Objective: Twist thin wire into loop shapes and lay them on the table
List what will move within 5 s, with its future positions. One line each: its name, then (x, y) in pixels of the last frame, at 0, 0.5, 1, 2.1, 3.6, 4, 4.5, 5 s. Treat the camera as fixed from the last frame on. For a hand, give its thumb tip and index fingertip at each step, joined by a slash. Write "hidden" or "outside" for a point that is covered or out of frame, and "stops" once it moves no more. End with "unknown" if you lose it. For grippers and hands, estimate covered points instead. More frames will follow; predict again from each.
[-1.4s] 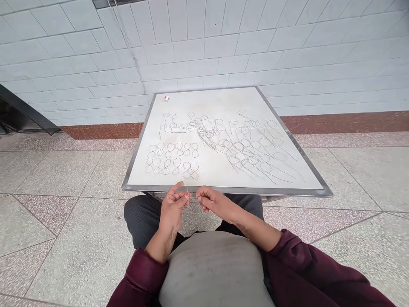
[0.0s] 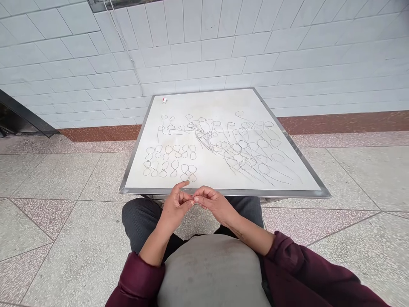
left hand: (196, 199)/(190, 183) (192, 197)/(187, 183) (192, 196)/(185, 180) (197, 205)/(181, 182) (194, 203)/(184, 184) (195, 204)/(185, 185) (192, 202)/(182, 185) (189, 200)/(179, 187)
right hand: (194, 197)/(195, 198) (201, 189)/(201, 190) (200, 190)/(200, 190) (198, 199)/(198, 199) (201, 199)/(196, 200) (200, 198)/(196, 201) (196, 203)/(196, 200) (197, 202)/(191, 201)

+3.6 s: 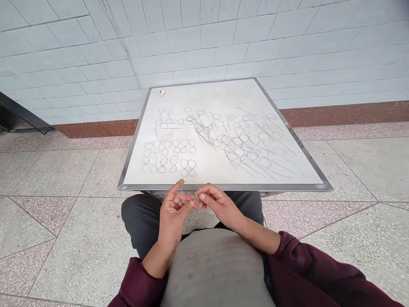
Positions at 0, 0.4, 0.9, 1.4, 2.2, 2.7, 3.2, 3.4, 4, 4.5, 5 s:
left hand: (194, 200)/(183, 181) (195, 201)/(184, 181) (192, 199)/(181, 181) (188, 197)/(178, 183) (189, 197)/(182, 186) (191, 197)/(183, 184) (196, 203)/(187, 184) (196, 205)/(190, 186) (196, 202)/(191, 186) (193, 198)/(184, 184) (195, 196)/(186, 183)

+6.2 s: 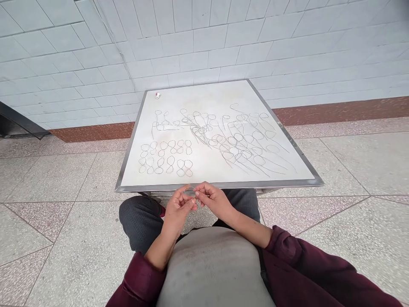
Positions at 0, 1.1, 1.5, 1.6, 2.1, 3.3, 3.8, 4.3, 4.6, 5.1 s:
right hand: (195, 193)/(195, 193) (196, 192)/(195, 191) (195, 193)/(195, 191) (195, 193)/(195, 191) (194, 196)/(193, 193) (200, 192)/(191, 191) (194, 207)/(188, 189) (195, 205)/(190, 191) (194, 206)/(190, 186) (195, 204)/(191, 188)

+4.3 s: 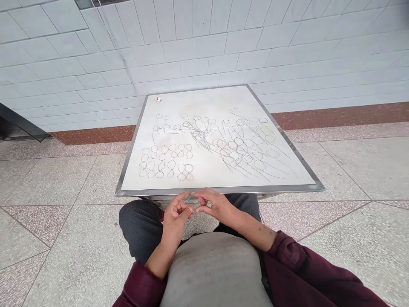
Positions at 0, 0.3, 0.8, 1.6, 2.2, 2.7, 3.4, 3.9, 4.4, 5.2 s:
thin wire twisted into a figure-eight loop: (193, 206) (193, 204) (194, 205) (194, 205) (195, 203) (197, 201) (203, 173) (200, 172) stops
left hand: (193, 207)/(189, 194) (193, 205)/(188, 193) (193, 206)/(187, 194) (194, 206)/(189, 193) (193, 204)/(189, 192) (193, 202)/(189, 191) (180, 211)/(178, 205) (180, 217)/(178, 213) (180, 218)/(179, 215) (183, 216)/(182, 213)
right hand: (196, 210)/(191, 196) (195, 211)/(191, 191) (196, 209)/(192, 193) (194, 207)/(192, 201) (194, 204)/(194, 198) (198, 197)/(198, 194) (203, 171)/(206, 169) (202, 168)/(203, 167) (205, 171)/(204, 170) (205, 174)/(205, 175)

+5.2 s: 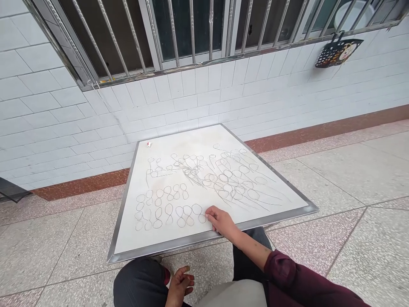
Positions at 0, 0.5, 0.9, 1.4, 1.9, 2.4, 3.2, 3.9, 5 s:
thin wire with a loop and tail: hidden (229, 197) (232, 199) (240, 194) (246, 183) (243, 183) (206, 253) (199, 252) (202, 250)
left hand: (192, 275)/(190, 270) (195, 272)/(195, 270) (199, 267)/(198, 261) (223, 282)/(227, 269) (249, 290)/(253, 279) (239, 269)/(240, 263) (204, 258)/(197, 236) (194, 257)/(191, 242) (199, 256)/(195, 241)
right hand: (207, 215)/(207, 217) (231, 204)/(229, 203) (234, 201)/(232, 201) (242, 189)/(242, 191) (252, 175)/(252, 177) (249, 171)/(249, 173) (205, 248)/(207, 250) (202, 250)/(201, 248) (205, 239)/(202, 247)

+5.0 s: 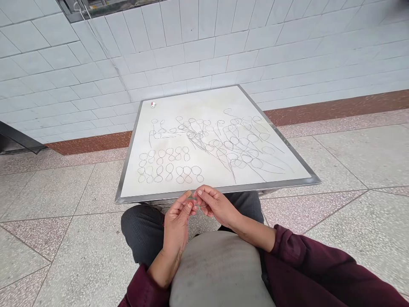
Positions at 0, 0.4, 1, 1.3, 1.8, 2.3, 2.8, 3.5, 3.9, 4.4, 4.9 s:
thin wire with a loop and tail: (194, 199) (196, 199) (194, 198) (190, 200) (193, 201) (197, 202) (196, 206) (198, 212) (195, 208) (190, 209) (188, 206)
left hand: (191, 203)/(189, 193) (197, 205)/(191, 191) (193, 204)/(188, 192) (189, 201)/(183, 189) (192, 205)/(182, 187) (195, 210)/(186, 188) (196, 213)/(188, 187) (200, 216)/(193, 192) (198, 211)/(189, 191) (199, 212)/(191, 193) (196, 208)/(188, 191)
right hand: (199, 191)/(195, 197) (198, 191)/(195, 197) (197, 192)/(194, 197) (194, 198)/(190, 199) (197, 193)/(193, 190) (203, 188)/(194, 187) (203, 199)/(196, 201) (201, 214)/(203, 218) (198, 203)/(194, 202) (196, 209)/(191, 215) (192, 207)/(188, 206)

